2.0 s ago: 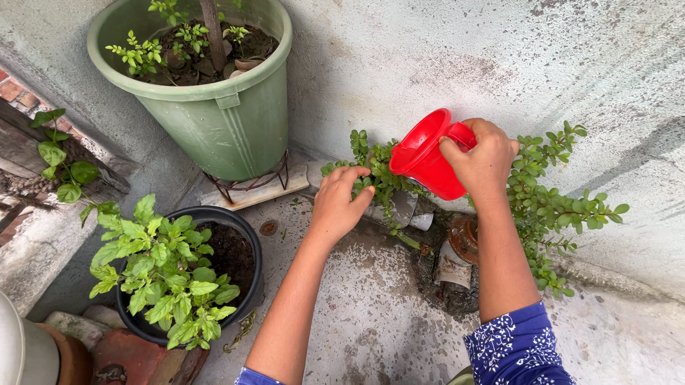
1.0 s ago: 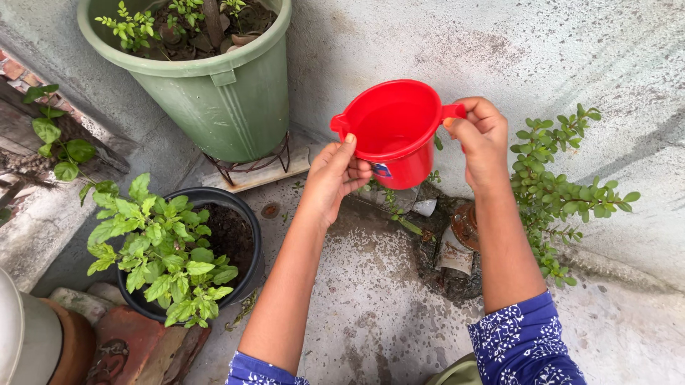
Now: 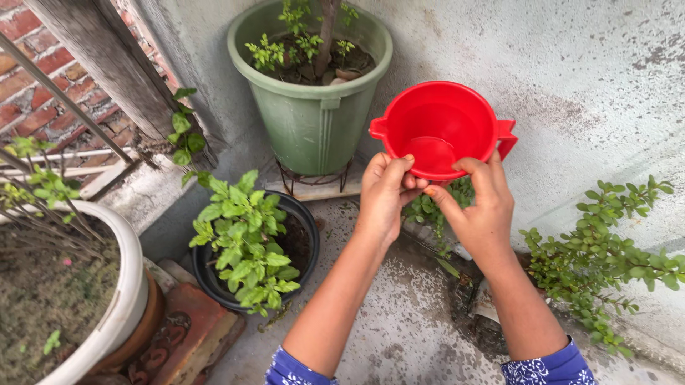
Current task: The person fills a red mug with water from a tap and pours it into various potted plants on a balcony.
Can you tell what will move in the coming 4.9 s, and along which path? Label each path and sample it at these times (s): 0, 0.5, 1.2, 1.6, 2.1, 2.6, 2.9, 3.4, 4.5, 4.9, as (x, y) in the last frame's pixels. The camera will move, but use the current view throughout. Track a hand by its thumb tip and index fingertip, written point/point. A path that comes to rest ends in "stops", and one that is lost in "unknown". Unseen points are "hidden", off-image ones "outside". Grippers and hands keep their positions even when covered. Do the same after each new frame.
red plastic mug: (440, 130) (429, 50) (393, 19) (385, 20) (384, 17) (383, 20) (382, 20) (382, 20) (383, 14) outside
left hand: (406, 157)/(400, 167) (417, 155)/(414, 114) (397, 156)/(386, 103) (348, 133)/(325, 101) (329, 137)/(307, 119) (331, 136)/(310, 119) (333, 137)/(312, 120) (334, 137)/(312, 120) (351, 139)/(323, 126) (354, 139)/(327, 121)
right hand: (429, 188)/(460, 161) (412, 95)/(440, 70) (372, 72)/(392, 39) (375, 69)/(391, 37) (370, 70)/(382, 39) (363, 75)/(372, 40) (364, 75)/(369, 40) (366, 75)/(369, 40) (380, 65)/(389, 33) (392, 31)/(399, 13)

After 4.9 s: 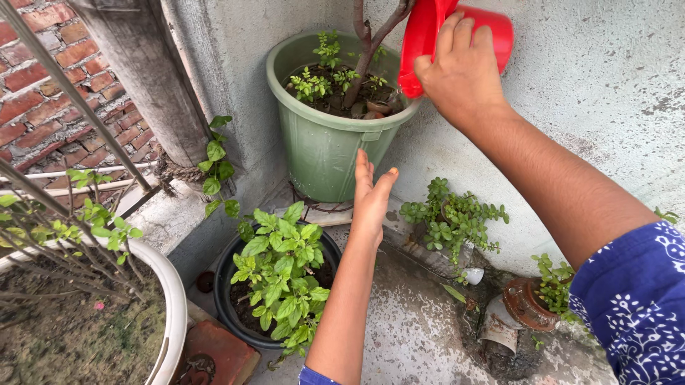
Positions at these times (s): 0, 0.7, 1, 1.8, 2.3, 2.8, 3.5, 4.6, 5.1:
red plastic mug: (449, 41) (466, 37) (437, 81) (383, 131) (293, 363) hidden hidden hidden hidden
left hand: (394, 170)/(359, 151) (396, 171)/(361, 149) (387, 163)/(356, 144) (327, 210)/(316, 180) outside unknown
right hand: (434, 71)/(442, 56) (427, 76)/(443, 61) (425, 115)/(462, 91) (416, 184)/(430, 146) outside/(394, 368) unknown

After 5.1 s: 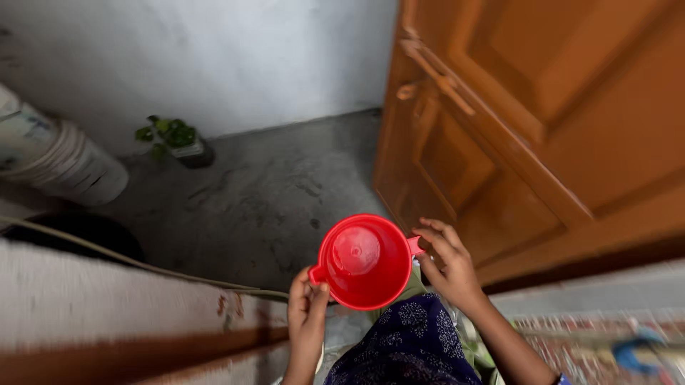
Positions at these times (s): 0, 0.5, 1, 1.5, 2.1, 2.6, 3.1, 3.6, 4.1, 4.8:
red plastic mug: (364, 261) (296, 180) (182, 157) outside outside outside outside outside outside outside
left hand: (323, 283)/(322, 266) (289, 201)/(279, 201) (165, 179)/(152, 186) outside/(13, 172) outside outside outside outside outside outside
right hand: (422, 255)/(415, 231) (312, 158)/(307, 159) (220, 151)/(220, 150) (30, 162)/(25, 148) outside outside outside outside outside outside

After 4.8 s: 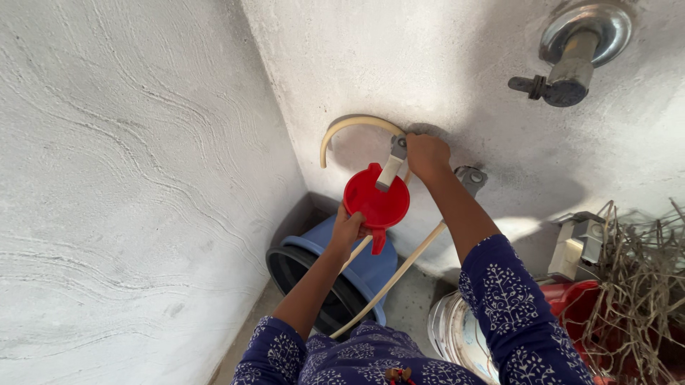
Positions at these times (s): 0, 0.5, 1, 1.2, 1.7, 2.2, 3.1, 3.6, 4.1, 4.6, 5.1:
right hand: (419, 148)/(413, 144) (418, 150)/(413, 145) (421, 151)/(414, 146) (420, 151)/(415, 146) (419, 152)/(414, 148) (420, 152)/(415, 150) (417, 150)/(413, 147) (416, 151)/(412, 148) (413, 152)/(414, 143) (379, 183)/(412, 144) (376, 190)/(407, 135)

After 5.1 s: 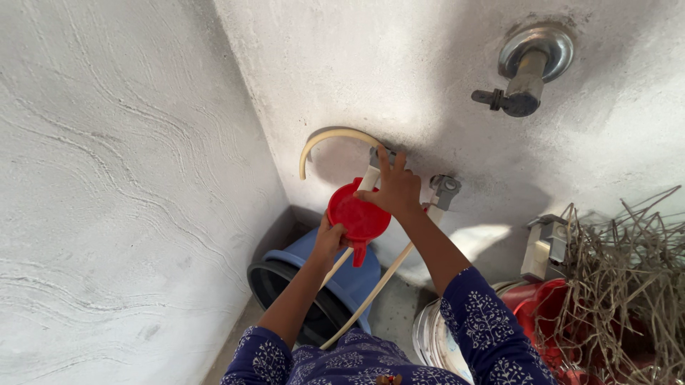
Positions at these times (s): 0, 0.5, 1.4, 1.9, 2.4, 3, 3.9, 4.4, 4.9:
red plastic mug: (359, 213) (359, 215) (357, 220) (345, 225) (284, 279) outside outside outside outside
left hand: (344, 230)/(338, 208) (347, 234)/(340, 209) (345, 238)/(337, 212) (333, 246)/(324, 221) (271, 312)/(257, 280) outside outside outside outside
right hand: (357, 200)/(385, 147) (357, 201)/(384, 143) (356, 200)/(384, 145) (354, 195)/(361, 143) (304, 268)/(312, 256) outside outside outside outside

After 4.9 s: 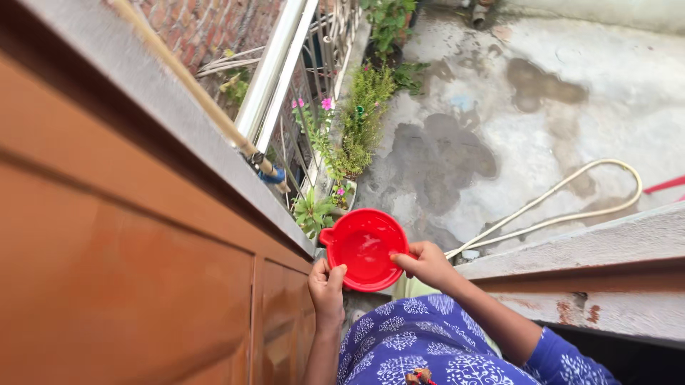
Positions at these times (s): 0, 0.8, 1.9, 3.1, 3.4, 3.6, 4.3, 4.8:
red plastic mug: (366, 249) (381, 132) outside outside outside outside outside outside
left hand: (342, 264)/(334, 276) (368, 147)/(363, 154) outside outside outside outside outside outside
right hand: (394, 256)/(400, 268) (405, 131)/(411, 140) outside outside outside outside outside outside

